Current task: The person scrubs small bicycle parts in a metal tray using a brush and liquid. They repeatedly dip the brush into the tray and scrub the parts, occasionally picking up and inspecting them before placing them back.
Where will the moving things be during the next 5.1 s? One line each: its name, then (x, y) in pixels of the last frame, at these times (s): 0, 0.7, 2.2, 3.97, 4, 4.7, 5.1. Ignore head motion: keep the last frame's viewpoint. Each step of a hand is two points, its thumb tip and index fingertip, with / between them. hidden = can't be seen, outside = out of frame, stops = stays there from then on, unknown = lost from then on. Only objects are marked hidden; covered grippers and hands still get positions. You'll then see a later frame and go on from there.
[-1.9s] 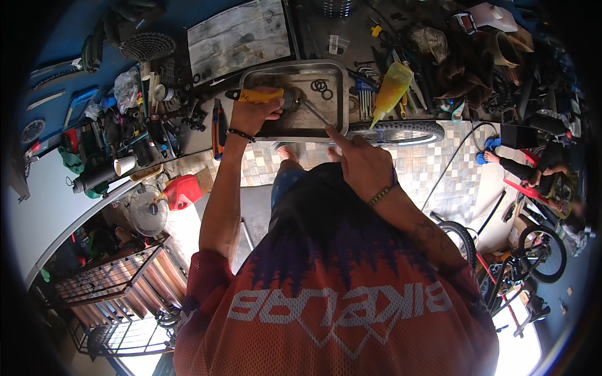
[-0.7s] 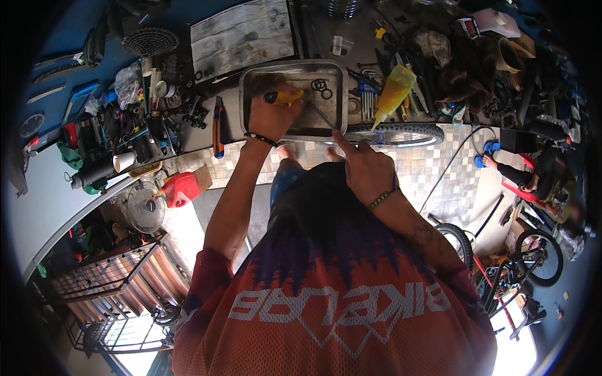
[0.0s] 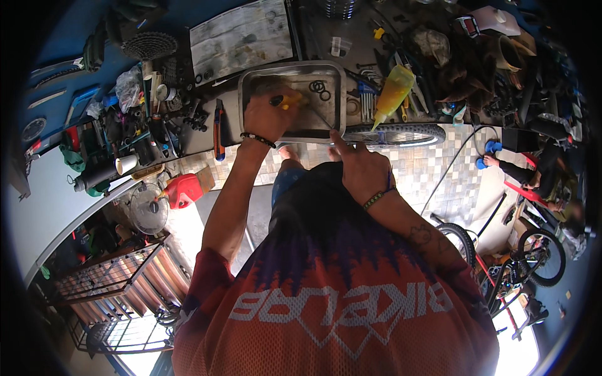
yellow-handled brush: (290, 100) (281, 90) (301, 105) (284, 105) (283, 104) (272, 102) (281, 108)
thin metal screwdriver: (328, 126) (330, 129) (341, 140) (328, 132) stops
small metal bearing ring: hidden hidden (318, 110) (303, 106) stops
left hand: (300, 107)/(300, 96) (288, 93)/(281, 83) (307, 108)/(303, 95) (294, 108)/(284, 98) (294, 108)/(285, 98) (290, 109)/(284, 92) (298, 117)/(293, 104)
right hand: (348, 161)/(336, 132) (352, 165)/(339, 136) (361, 174)/(349, 146) (349, 167)/(337, 138) (349, 166)/(337, 138) (340, 161)/(334, 136) (338, 160)/(334, 136)

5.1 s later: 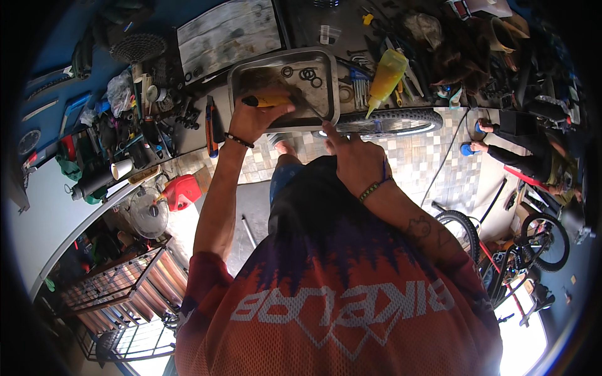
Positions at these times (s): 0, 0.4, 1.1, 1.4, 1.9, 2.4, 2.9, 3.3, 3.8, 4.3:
yellow-handled brush: (273, 100) (273, 95) (276, 88) (277, 88) (276, 87) (269, 88) (269, 88) (265, 89) (260, 91) (272, 94)
left hand: (291, 108)/(285, 95) (289, 104)/(282, 93) (294, 94)/(281, 92) (298, 90)/(287, 87) (293, 93)/(283, 88) (289, 92)/(278, 89) (289, 88)/(277, 92) (283, 89)/(271, 94) (277, 98)/(275, 82) (278, 100)/(285, 84)
right hand: (334, 149)/(329, 126) (341, 153)/(329, 123) (338, 152)/(326, 123) (336, 152)/(325, 123) (339, 154)/(323, 122) (338, 154)/(323, 122) (339, 154)/(323, 122) (339, 153)/(323, 122) (339, 152)/(323, 123) (319, 149)/(324, 124)

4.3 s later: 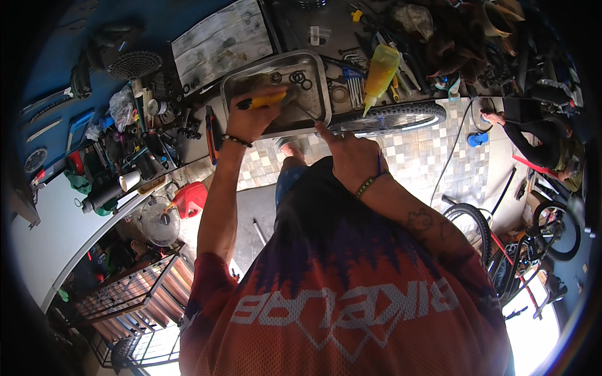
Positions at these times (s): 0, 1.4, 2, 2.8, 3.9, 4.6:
yellow-handled brush: (267, 100) (252, 98) (262, 100) (273, 104) (268, 99) (267, 98)
thin metal screwdriver: (313, 118) (316, 99) (321, 122) stops
left hand: (273, 105)/(280, 89) (267, 101)/(264, 87) (282, 100)/(273, 94) stops
right hand: (317, 151)/(321, 126) (352, 126)/(328, 102) (352, 153)/(331, 129) (343, 150)/(329, 124) stops

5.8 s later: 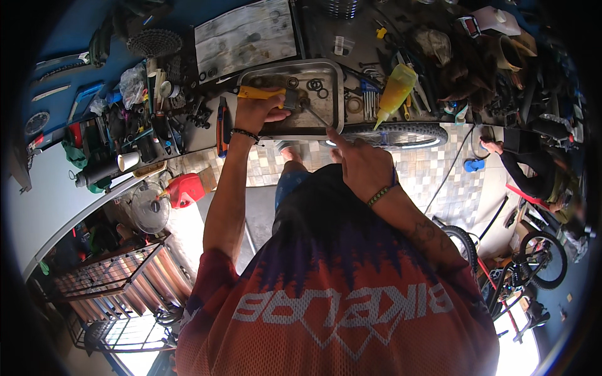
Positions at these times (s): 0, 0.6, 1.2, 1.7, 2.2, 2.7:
yellow-handled brush: (266, 94) (275, 98) (282, 104) (292, 106) (276, 106) (274, 101)
left hand: (282, 98)/(282, 90) (291, 103)/(287, 94) (295, 106)/(292, 95) (302, 112)/(303, 99) (290, 110)/(289, 99) (287, 104)/(284, 92)
right hand: (336, 154)/(331, 131) (351, 159)/(336, 129) (334, 155)/(333, 134) (344, 160)/(334, 133) (345, 162)/(334, 133) (335, 155)/(332, 134)

